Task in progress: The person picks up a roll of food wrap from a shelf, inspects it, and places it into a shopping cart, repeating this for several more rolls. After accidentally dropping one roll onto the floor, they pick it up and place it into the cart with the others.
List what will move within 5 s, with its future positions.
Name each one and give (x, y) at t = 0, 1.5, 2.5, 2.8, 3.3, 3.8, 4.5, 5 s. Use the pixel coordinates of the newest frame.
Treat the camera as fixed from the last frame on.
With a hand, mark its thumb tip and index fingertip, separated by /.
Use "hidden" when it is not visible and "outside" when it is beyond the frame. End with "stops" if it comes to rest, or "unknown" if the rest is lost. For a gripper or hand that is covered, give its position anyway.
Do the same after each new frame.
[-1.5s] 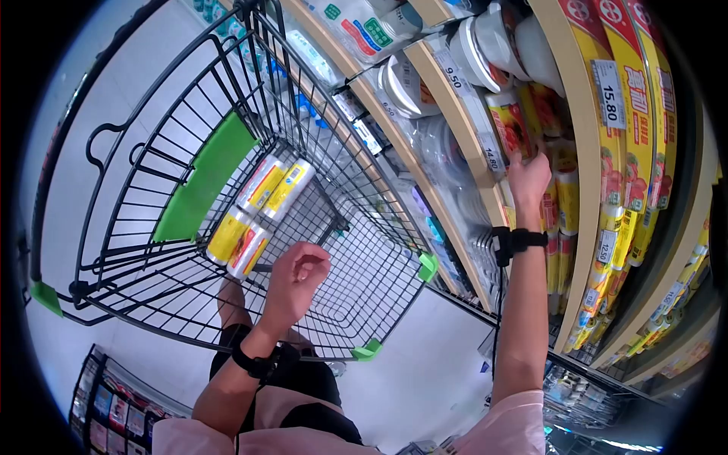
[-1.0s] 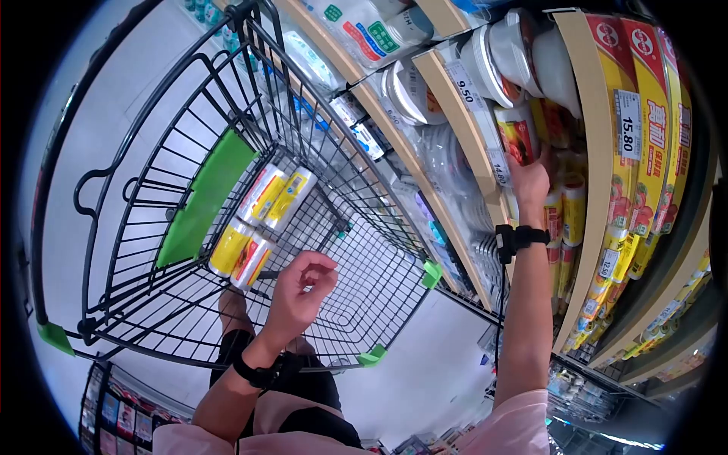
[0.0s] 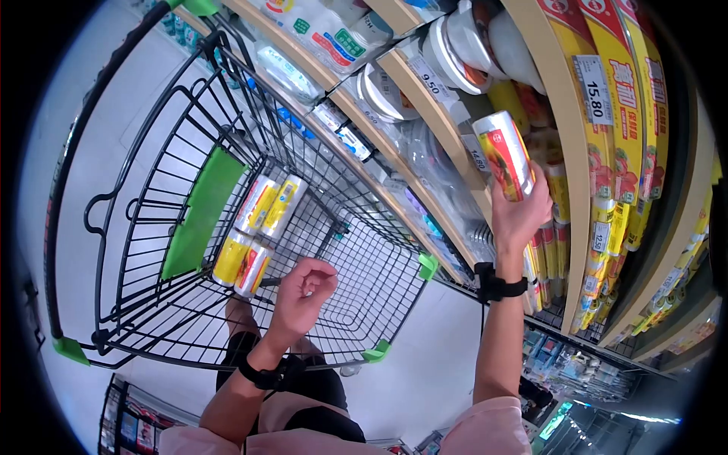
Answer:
yellow and red food wrap roll: (505, 156) (482, 418) (496, 438) (496, 440) (497, 439) (486, 438) (468, 415) (436, 396)
left hand: (334, 283)/(333, 274) (485, 442)/(490, 416) (499, 451)/(501, 426) outside/(516, 449) outside/(503, 429) (474, 432)/(474, 417) (470, 437)/(477, 413) (449, 416)/(470, 388)
right hand: (500, 182)/(533, 164) (502, 417)/(491, 386) (495, 445)/(523, 419) (503, 430)/(510, 406) (490, 452)/(516, 419) outside/(521, 443) (465, 419)/(483, 384) (419, 410)/(424, 370)

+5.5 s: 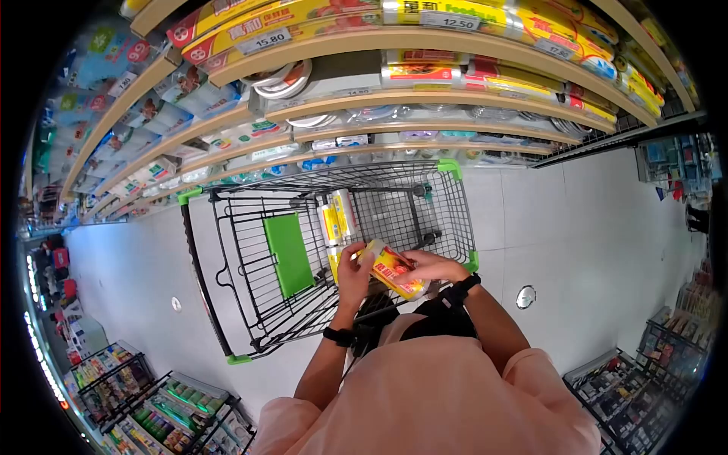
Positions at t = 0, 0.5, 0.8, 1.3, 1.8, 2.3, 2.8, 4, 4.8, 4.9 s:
yellow and red food wrap roll: (395, 271) (382, 248) (371, 253) stops
left hand: (369, 255)/(363, 246) (296, 260)/(305, 263) (304, 259)/(309, 262) (348, 254)/(348, 252) (425, 270)/(425, 267) (413, 284)/(413, 281) (360, 274)/(361, 272) (415, 111)/(389, 93) (414, 75)/(390, 63) (412, 71)/(385, 60)
right hand: (397, 280)/(400, 268) (374, 252)/(381, 250) (370, 263)/(378, 261) (372, 249)/(374, 252) (436, 238)/(434, 238) (462, 246)/(461, 244) (449, 243)/(449, 240) (467, 101)/(474, 79) (451, 80)/(454, 66) (454, 78)/(461, 65)

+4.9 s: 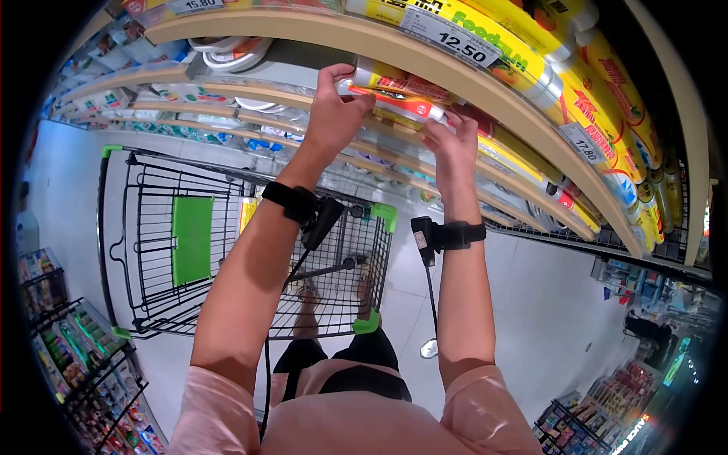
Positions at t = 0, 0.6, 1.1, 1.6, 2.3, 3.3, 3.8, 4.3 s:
yellow and red food wrap roll: (392, 101) (396, 106) (394, 151) (351, 247) (336, 345) (195, 297) (206, 292) (209, 293)
left hand: (375, 91)/(350, 65) (343, 92)/(337, 86) (327, 162)/(315, 118) (213, 258)/(260, 242) outside (100, 345)/(130, 343) (103, 327)/(145, 345) (133, 310)/(164, 316)
right hand: (429, 121)/(449, 106) (450, 135)/(463, 119) (454, 160)/(454, 138) (411, 295)/(435, 239) (313, 317)/(292, 286) (193, 414)/(178, 353) (174, 396)/(175, 336) (161, 430)/(117, 385)

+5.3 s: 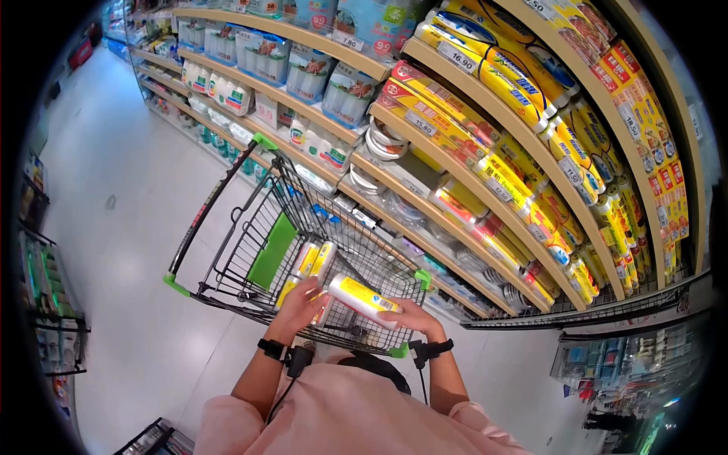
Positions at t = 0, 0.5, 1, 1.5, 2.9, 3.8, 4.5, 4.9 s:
yellow and red food wrap roll: (364, 300) (374, 309) (347, 284) (337, 268) stops
yellow and red food wrap roll: (454, 208) (454, 208) (454, 208) (454, 208) (454, 208) (453, 206) (453, 221) (469, 261)
left hand: (313, 283)/(315, 280) (263, 296)/(267, 298) (254, 304)/(257, 304) (266, 288)/(270, 289) (394, 279)/(393, 277) (449, 199)/(447, 186) (446, 203)/(437, 194) (463, 250)/(466, 230)
right hand: (381, 314)/(383, 307) (374, 306)/(371, 315) (346, 283)/(345, 290) (362, 298)/(362, 297) (461, 295)/(456, 294) (473, 220)/(482, 217) (476, 237)/(481, 234) (500, 278)/(497, 269)

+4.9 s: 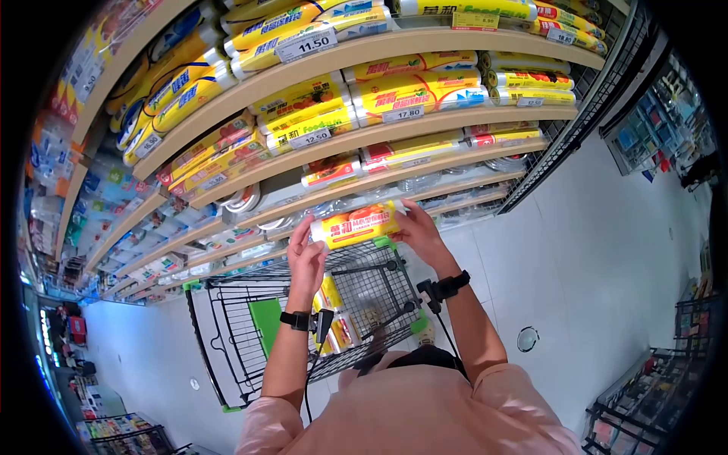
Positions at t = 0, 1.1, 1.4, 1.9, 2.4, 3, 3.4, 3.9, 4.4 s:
yellow and red food wrap roll: (357, 225) (402, 268) (394, 271) (396, 286) (401, 281) (422, 295) (424, 307) (390, 310) (411, 303)
left hand: (319, 241)/(311, 216) (363, 285)/(366, 287) (342, 291)/(359, 294) (374, 342)/(354, 309) (393, 329)/(354, 292) (452, 350)/(422, 313) (457, 358)/(443, 324) (410, 334)/(392, 306) (413, 334)/(401, 309)
right hand: (397, 214)/(395, 201) (459, 265)/(446, 250) (457, 263)/(438, 252) (454, 268)/(437, 253) (460, 283)/(454, 249) (462, 264)/(431, 271) (451, 282)/(426, 282) (428, 342)/(407, 288) (418, 333)/(404, 286)

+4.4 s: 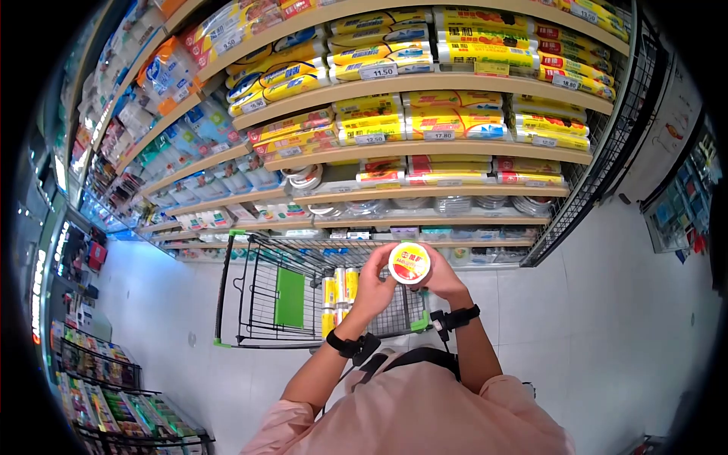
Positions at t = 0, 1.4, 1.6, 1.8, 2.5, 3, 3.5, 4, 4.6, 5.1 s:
yellow and red food wrap roll: (409, 264) (373, 261) (373, 271) (374, 296) (315, 297) (326, 301) (322, 288) (326, 285) (326, 285) hidden
left hand: (402, 274)/(397, 246) (345, 262)/(337, 249) (341, 271)/(343, 269) (352, 300)/(358, 298) (315, 305)/(312, 305) (324, 311)/(319, 307) (317, 297)/(315, 297) (302, 282)/(303, 281) (335, 239)/(333, 232) (365, 188)/(356, 177)
right hand: (407, 284)/(407, 245) (414, 269)/(412, 244) (410, 264)/(407, 250) (398, 269)/(398, 265) (378, 295)/(381, 292) (392, 321)/(396, 321) (383, 305)/(386, 304) (374, 276)/(376, 276) (393, 214)/(396, 212) (394, 184)/(405, 169)

